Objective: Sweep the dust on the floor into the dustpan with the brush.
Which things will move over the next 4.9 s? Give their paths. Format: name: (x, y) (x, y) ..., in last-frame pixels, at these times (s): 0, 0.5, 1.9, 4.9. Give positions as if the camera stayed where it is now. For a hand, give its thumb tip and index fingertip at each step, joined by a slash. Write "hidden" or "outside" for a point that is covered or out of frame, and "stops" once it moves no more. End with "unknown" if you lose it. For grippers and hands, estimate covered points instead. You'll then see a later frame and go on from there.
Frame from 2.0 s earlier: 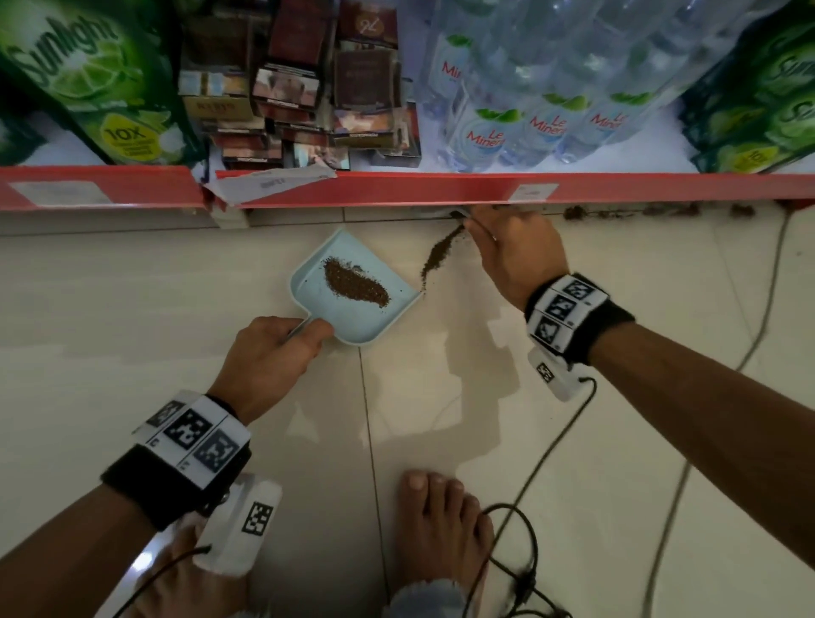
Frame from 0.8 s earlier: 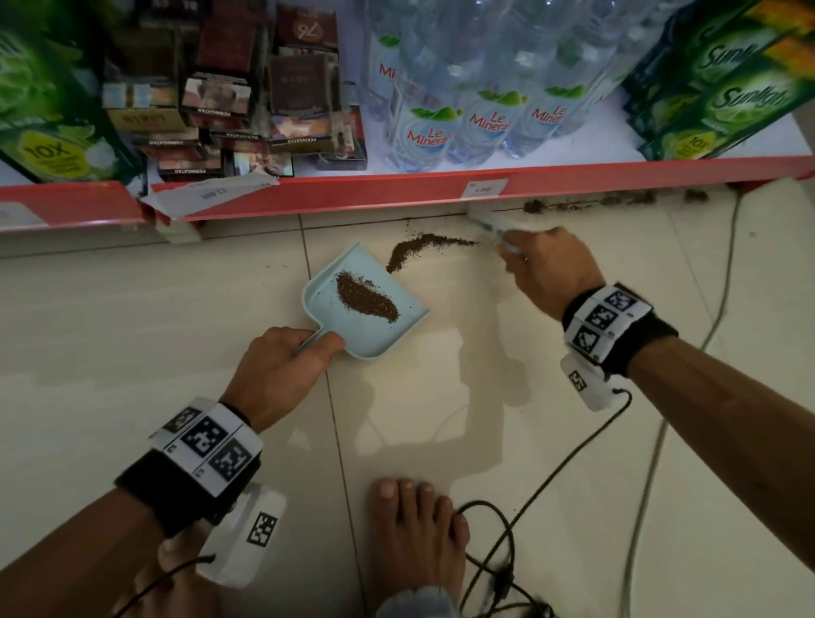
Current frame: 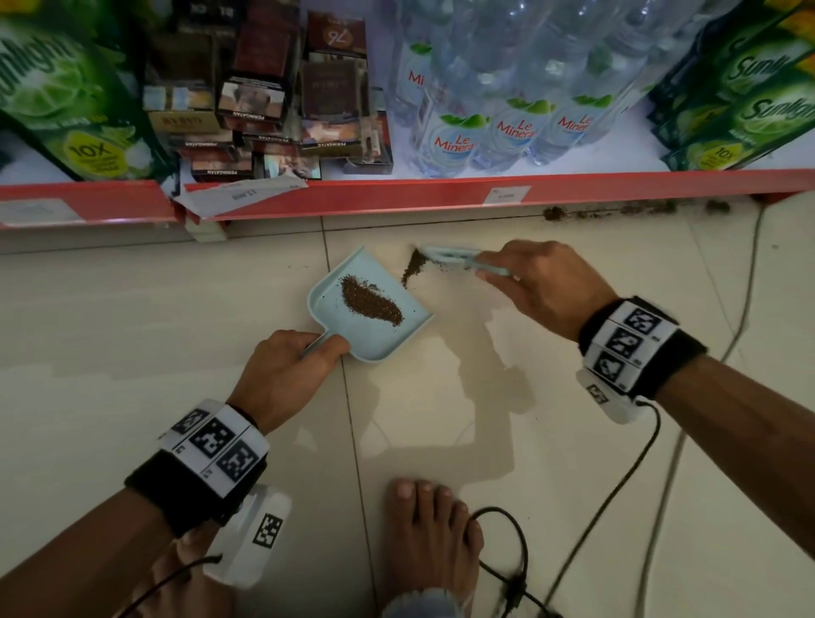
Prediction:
light blue dustpan: (368, 306) (356, 309) (350, 313) (255, 370)
small light blue hand brush: (456, 259) (434, 260) (432, 231) (266, 245)
left hand: (344, 340)/(310, 372) (333, 345)/(305, 378) (326, 351)/(300, 381) (226, 420)/(209, 465)
right hand: (485, 271)/(476, 256) (459, 276)/(451, 261) (440, 248)/(441, 240) (305, 252)/(284, 242)

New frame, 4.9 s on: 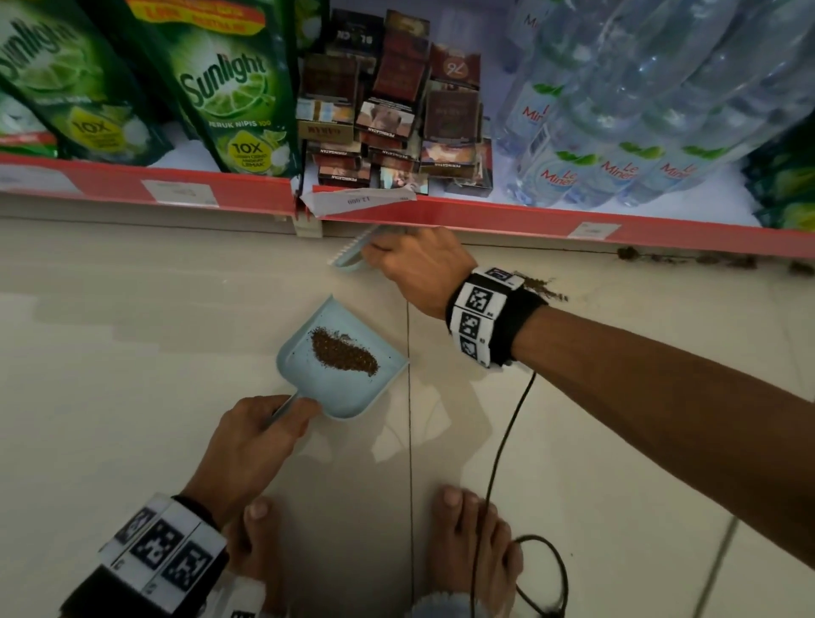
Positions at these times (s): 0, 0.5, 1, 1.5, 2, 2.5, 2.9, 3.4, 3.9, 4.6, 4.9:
light blue dustpan: (340, 361) (360, 359) (379, 357) (390, 355) (411, 345) (399, 351) (400, 339) (419, 335) (506, 309) (720, 328) (735, 314)
small light blue hand brush: (360, 247) (431, 260) (494, 284) (463, 296) (543, 272) (446, 271) (538, 294) (526, 266) (631, 279) outside outside
right hand: (396, 258)/(375, 246) (476, 268)/(430, 262) (535, 295)/(501, 292) (509, 306)/(468, 303) (571, 281)/(571, 244) (467, 275)/(457, 264) (575, 303)/(558, 288) (553, 277)/(548, 284) (656, 292)/(656, 292) outside outside

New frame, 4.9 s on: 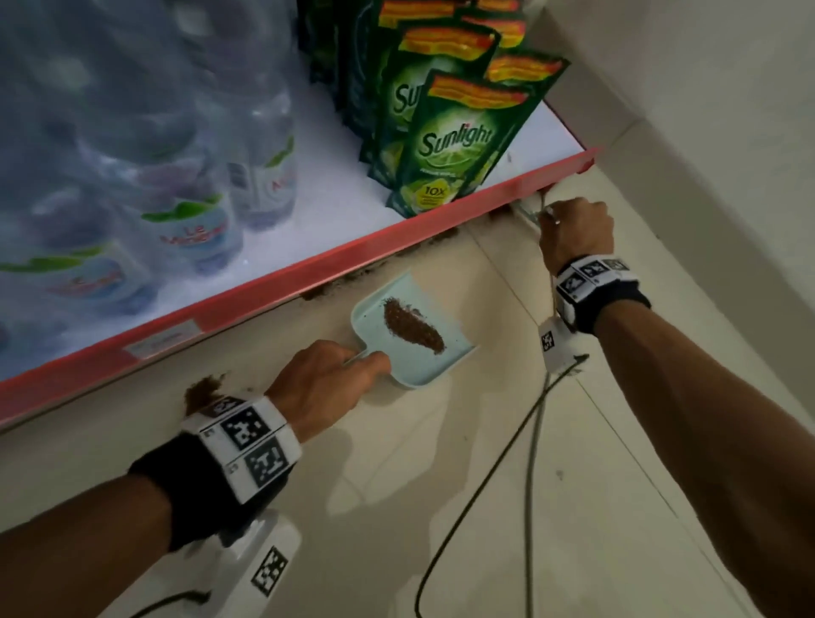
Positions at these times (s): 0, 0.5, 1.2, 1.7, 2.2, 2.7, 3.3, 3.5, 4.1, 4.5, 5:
light blue dustpan: (409, 333) (423, 314) (398, 328) (383, 344) (367, 357) (355, 362) (342, 376) (336, 384) (309, 392) (269, 405) (243, 451)
small light blue hand brush: (532, 213) (477, 235) (513, 219) (411, 260) (447, 269) (475, 228) (473, 248) (400, 293) (404, 265) (418, 261) (352, 308)
left hand: (389, 359)/(365, 386) (403, 344)/(383, 371) (378, 357)/(360, 391) (360, 375)/(342, 409) (342, 391)/(321, 423) (330, 398)/(307, 427) (315, 416)/(292, 447) (310, 426)/(284, 459) (280, 432)/(256, 467) (244, 444)/(216, 490) (215, 497)/(184, 551)
right hand: (548, 212)/(550, 217) (495, 230)/(487, 236) (528, 213)/(524, 222) (425, 261)/(416, 262) (456, 278)/(455, 293) (471, 236)/(470, 239) (484, 260)/(477, 257) (406, 308)/(397, 301) (414, 274)/(387, 253) (428, 268)/(407, 246) (382, 313)/(357, 298)

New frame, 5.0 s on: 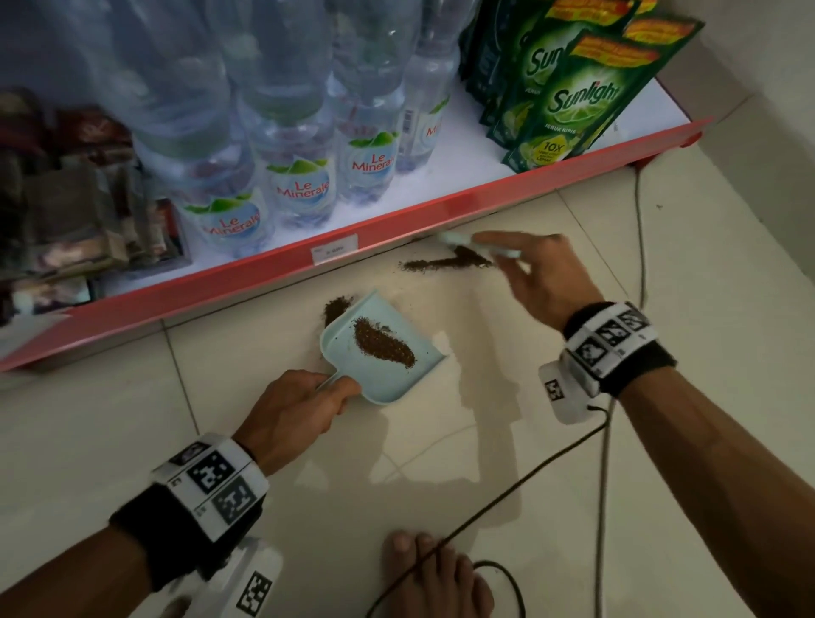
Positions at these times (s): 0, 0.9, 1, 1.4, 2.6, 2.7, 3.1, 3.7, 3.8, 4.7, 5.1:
light blue dustpan: (378, 348) (359, 357) (356, 355) (350, 360) (316, 369) (320, 369) (323, 384) (389, 341) (424, 321) (544, 237) (540, 235)
small light blue hand brush: (471, 245) (485, 228) (428, 252) (492, 227) (436, 242) (388, 262) (448, 242) (475, 281) (509, 271) (586, 199) (609, 201)
left hand: (356, 380)/(336, 412) (338, 394)/(323, 429) (337, 392)/(320, 427) (332, 398)/(317, 433) (301, 409)/(282, 445) (304, 408)/(285, 445) (307, 423)/(284, 461) (368, 375)/(350, 406) (404, 349)/(383, 378) (524, 260)/(511, 277) (525, 258)/(505, 276)
right hand: (497, 250)/(476, 236) (496, 236)/(479, 226) (452, 260)/(431, 249) (501, 238)/(488, 223) (448, 252)/(423, 233) (404, 271)/(377, 255) (468, 247)/(444, 233) (496, 289)/(483, 271) (532, 278)/(517, 264) (598, 201)/(585, 205) (620, 209)/(610, 208)

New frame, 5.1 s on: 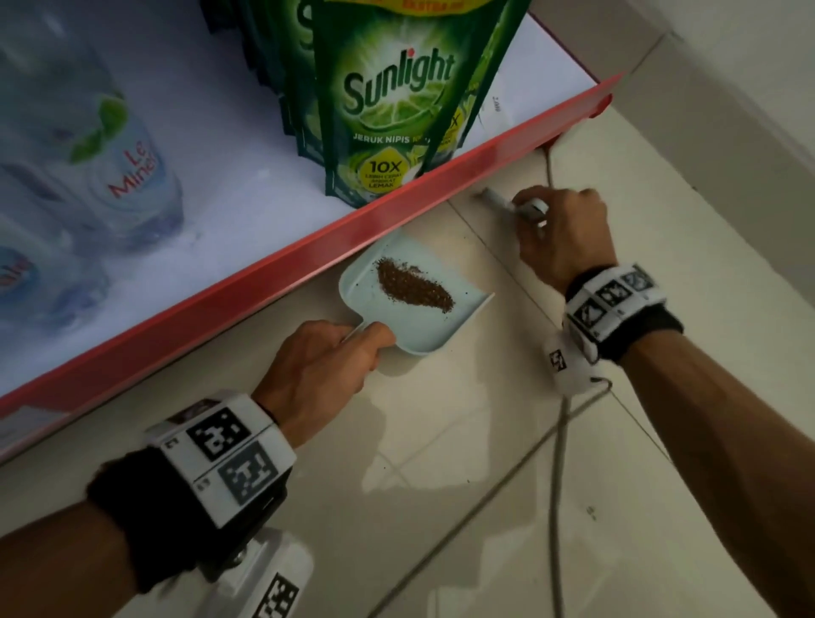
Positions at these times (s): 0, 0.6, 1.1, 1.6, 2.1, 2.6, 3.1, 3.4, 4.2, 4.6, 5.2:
light blue dustpan: (410, 293) (396, 301) (378, 317) (339, 345) (288, 420) (279, 429) (255, 465) (220, 485) (85, 591) outside outside
small light blue hand brush: (511, 208) (493, 227) (442, 221) (434, 219) (458, 223) (467, 223) (431, 278) (392, 301) (196, 407) (351, 314) (379, 365)
left hand: (393, 331)/(370, 364) (382, 338)/(358, 373) (363, 359)/(333, 394) (319, 391)/(283, 444) (255, 492)/(216, 536) (252, 489)/(216, 540) (230, 524)/(189, 588) (192, 545)/outside outside outside outside
right hand: (525, 218)/(514, 216) (509, 222)/(495, 218) (455, 218)/(432, 208) (436, 211)/(419, 199) (486, 230)/(458, 222) (500, 234)/(484, 232) (451, 287)/(443, 294) (417, 316)/(411, 307) (234, 392)/(200, 382) (380, 334)/(361, 318) (401, 394)/(403, 384)

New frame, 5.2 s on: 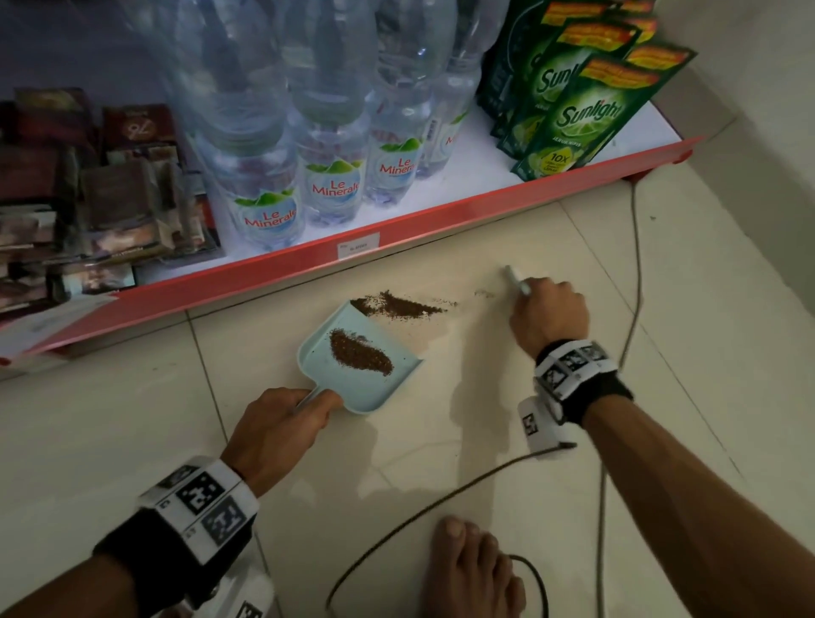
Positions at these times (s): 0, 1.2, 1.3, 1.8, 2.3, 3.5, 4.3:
light blue dustpan: (357, 358) (298, 364) (292, 366) (290, 367) (282, 375) (267, 445) (300, 405)
small light blue hand brush: (516, 280) (438, 247) (403, 257) (428, 250) (433, 249) (365, 329) (441, 282)
left hand: (337, 393)/(313, 428) (281, 402)/(263, 443) (277, 403)/(259, 447) (275, 406)/(255, 448) (267, 414)/(250, 458) (322, 495)/(314, 526) (277, 451)/(256, 496)
right hand: (530, 297)/(525, 298) (444, 249)/(438, 246) (405, 255)/(393, 253) (439, 257)/(425, 249) (442, 257)/(434, 249) (409, 328)/(374, 331) (457, 280)/(441, 278)

